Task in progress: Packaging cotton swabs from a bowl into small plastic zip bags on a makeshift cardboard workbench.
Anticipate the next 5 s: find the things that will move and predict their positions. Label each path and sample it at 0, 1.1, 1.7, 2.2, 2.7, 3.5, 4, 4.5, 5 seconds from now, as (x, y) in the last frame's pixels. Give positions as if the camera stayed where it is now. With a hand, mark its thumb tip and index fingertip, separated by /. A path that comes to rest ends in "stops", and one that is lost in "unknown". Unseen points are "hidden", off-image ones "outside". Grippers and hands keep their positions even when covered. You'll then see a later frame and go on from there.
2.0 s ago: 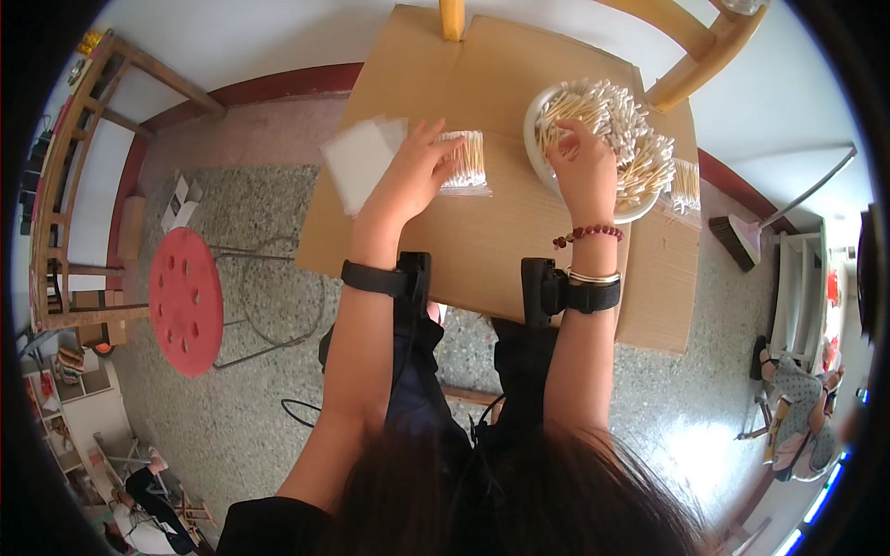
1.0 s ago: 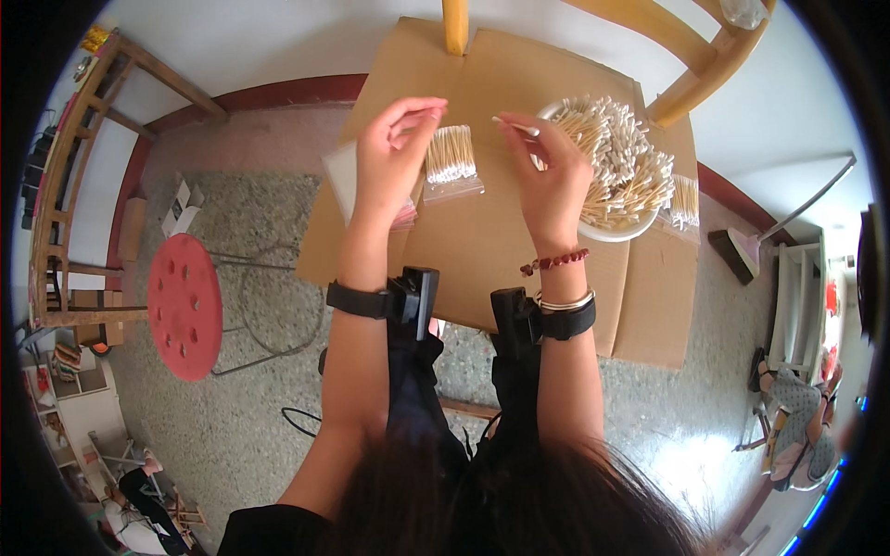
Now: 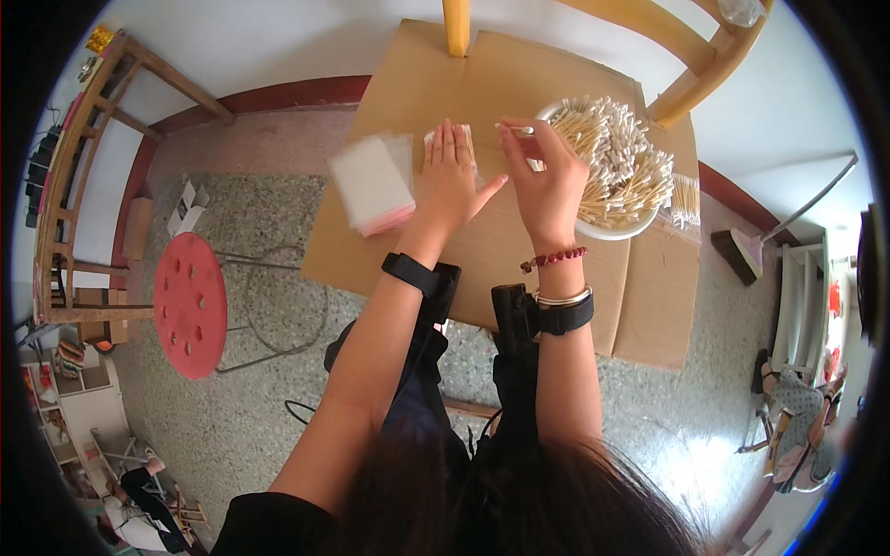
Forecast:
wooden cotton swab: (516, 128) (497, 128) (508, 130) (502, 137) (490, 134) (508, 136) (491, 138) (475, 144) (465, 148)
left hand: (504, 179)/(458, 126) (501, 145)/(498, 120) (487, 139)/(493, 121) (499, 140)/(501, 135) (477, 140)/(482, 131) (449, 187)/(450, 177) (463, 151)/(465, 130) (462, 146)/(464, 118) (455, 142)/(458, 111)
right hand: (507, 137)/(511, 125) (499, 141)/(507, 131) (506, 139)/(512, 124) (506, 146)/(516, 134) (501, 141)/(510, 128) (523, 126)/(527, 121) (516, 126)/(523, 120) (486, 142)/(495, 137) (474, 148)/(482, 144)

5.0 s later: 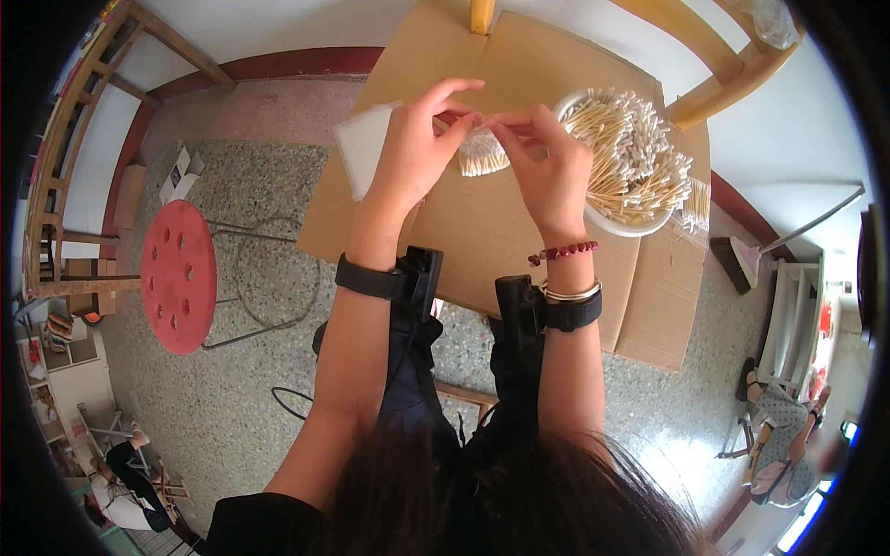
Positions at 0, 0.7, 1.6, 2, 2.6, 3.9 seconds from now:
right hand: (497, 126)/(505, 124) (509, 125)/(520, 124) (503, 128)/(504, 121) (506, 125)/(507, 120) (504, 143)/(497, 130) (494, 146)/(498, 130)

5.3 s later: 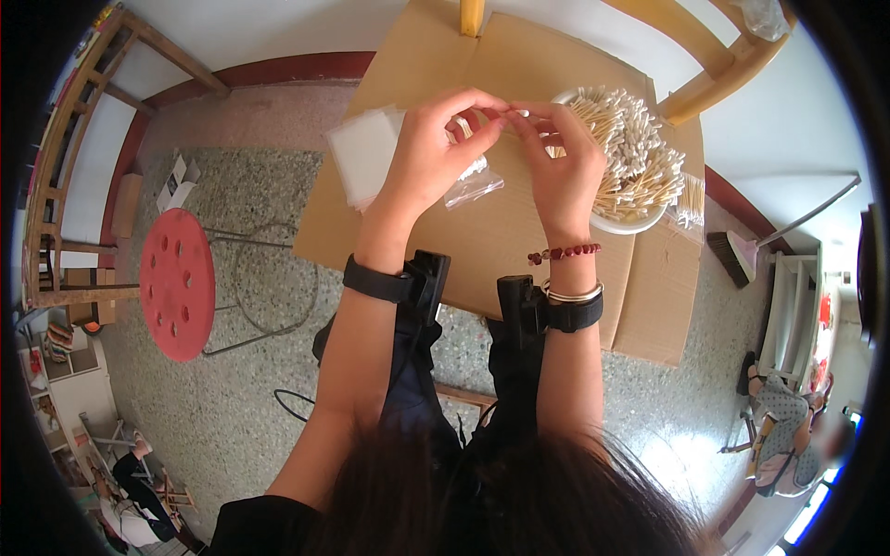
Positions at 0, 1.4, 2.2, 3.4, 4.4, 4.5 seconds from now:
small clear zip bag of cotton swabs: (467, 172) (467, 172) (467, 172) (471, 136) stops
wooden cotton swab: (512, 113) (504, 105) (504, 101) (500, 112) (490, 121) (491, 122)
left hand: (501, 126)/(506, 111) (498, 112)/(500, 103) (510, 110)/(510, 93) (459, 134)/(457, 126) (474, 123)/(469, 112) (474, 122)/(470, 112)
right hand: (519, 121)/(523, 110) (506, 118)/(515, 105) (530, 110)/(536, 92) (527, 110)/(531, 108) (507, 131)/(517, 126) (509, 133)/(518, 127)

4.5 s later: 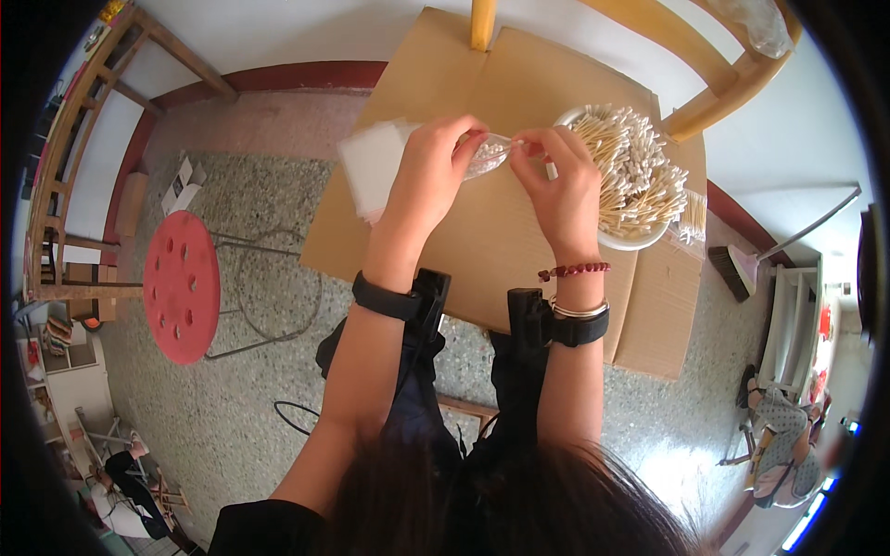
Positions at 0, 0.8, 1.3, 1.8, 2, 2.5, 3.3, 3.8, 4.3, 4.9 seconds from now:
small clear zip bag of cotton swabs: (485, 154) (489, 155) (490, 155) (492, 156) (494, 155) (494, 158) (498, 176) (482, 197) stops
wooden cotton swab: hidden hidden hidden hidden hidden hidden hidden hidden (595, 154) (527, 140)
left hand: (484, 139)/(480, 128) (491, 139)/(490, 128) (496, 140)/(496, 129) (496, 140)/(494, 130) (496, 141)/(496, 130) (497, 140)/(497, 131) (495, 162)/(492, 150) (474, 159)/(461, 156) (469, 149)/(463, 146) (518, 147)/(520, 133)
right hand: (518, 150)/(527, 145) (518, 152)/(525, 146) (512, 154)/(517, 149) (514, 144)/(526, 147) (515, 142)/(529, 151) (509, 149)/(528, 133) (546, 153)/(559, 148) (584, 168)/(592, 171) (590, 156)/(595, 162) (518, 143)/(526, 132)

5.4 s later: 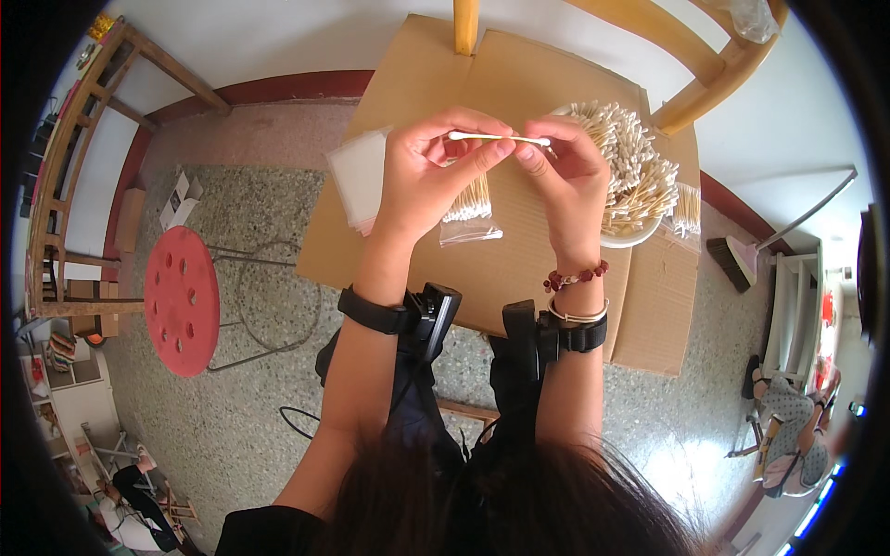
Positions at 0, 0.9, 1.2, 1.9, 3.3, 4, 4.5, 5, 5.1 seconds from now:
small clear zip bag of cotton swabs: (469, 203) (469, 203) (469, 203) (469, 203) (479, 175) (470, 165) (468, 167) (477, 173) (478, 181)
wooden cotton swab: (498, 138) (498, 140) (488, 131) (507, 125) (520, 136) (489, 148) (484, 153) hidden hidden
left hand: (506, 146)/(505, 131) (480, 146)/(491, 133) (498, 143)/(494, 126) (501, 166)/(475, 155) (470, 191)/(464, 183) (465, 151)/(458, 143) (467, 155)/(463, 149) (470, 157)/(468, 151) (476, 166)/(471, 162)
right hand: (508, 150)/(522, 124) (492, 153)/(501, 141) (510, 143)/(526, 125) (548, 130)/(544, 126) (555, 136)/(560, 142) (502, 154)/(514, 154) (491, 161)/(501, 155) (498, 179)/(510, 172) (498, 183)/(512, 178)

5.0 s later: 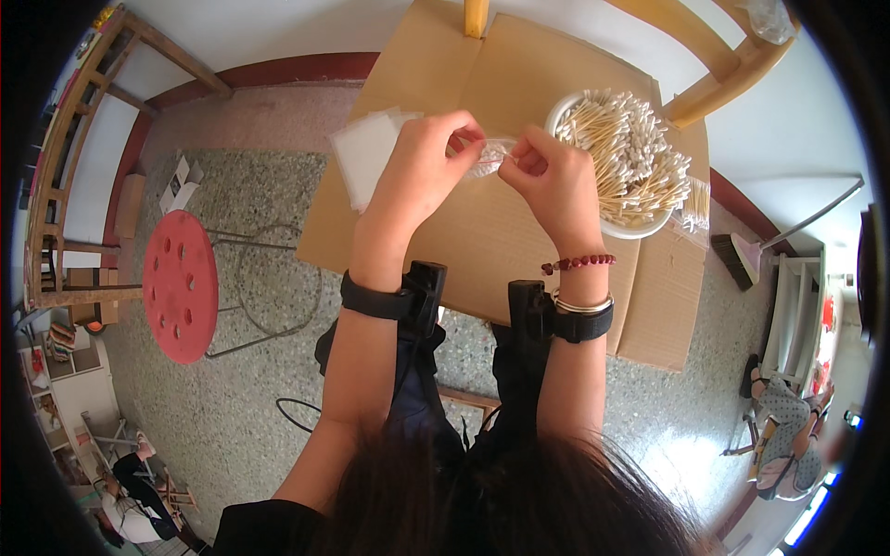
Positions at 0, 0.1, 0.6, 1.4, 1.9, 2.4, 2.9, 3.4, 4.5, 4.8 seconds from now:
small clear zip bag of cotton swabs: (487, 157) (487, 165) (482, 181) (487, 181) (486, 180) (486, 179) (486, 182) (489, 184) (492, 176) (492, 176)
wooden cotton swab: hidden hidden hidden hidden hidden hidden hidden hidden (608, 126) (550, 114)
left hand: (479, 140)/(477, 134) (485, 149)/(480, 145) (475, 161)/(463, 142) (474, 159)/(462, 143) (478, 151)/(464, 146) (478, 146)/(466, 142) (489, 170)/(464, 131) (490, 174)/(462, 129) (477, 156)/(452, 85) (497, 132)/(493, 101)
right hand: (508, 164)/(520, 157) (508, 168)/(521, 163) (515, 190)/(516, 196) (520, 185)/(520, 194) (516, 177)/(515, 187) (512, 175)/(515, 180) (508, 180)/(512, 181) (551, 162)/(549, 163) (592, 124)/(596, 124) (540, 118)/(543, 109)

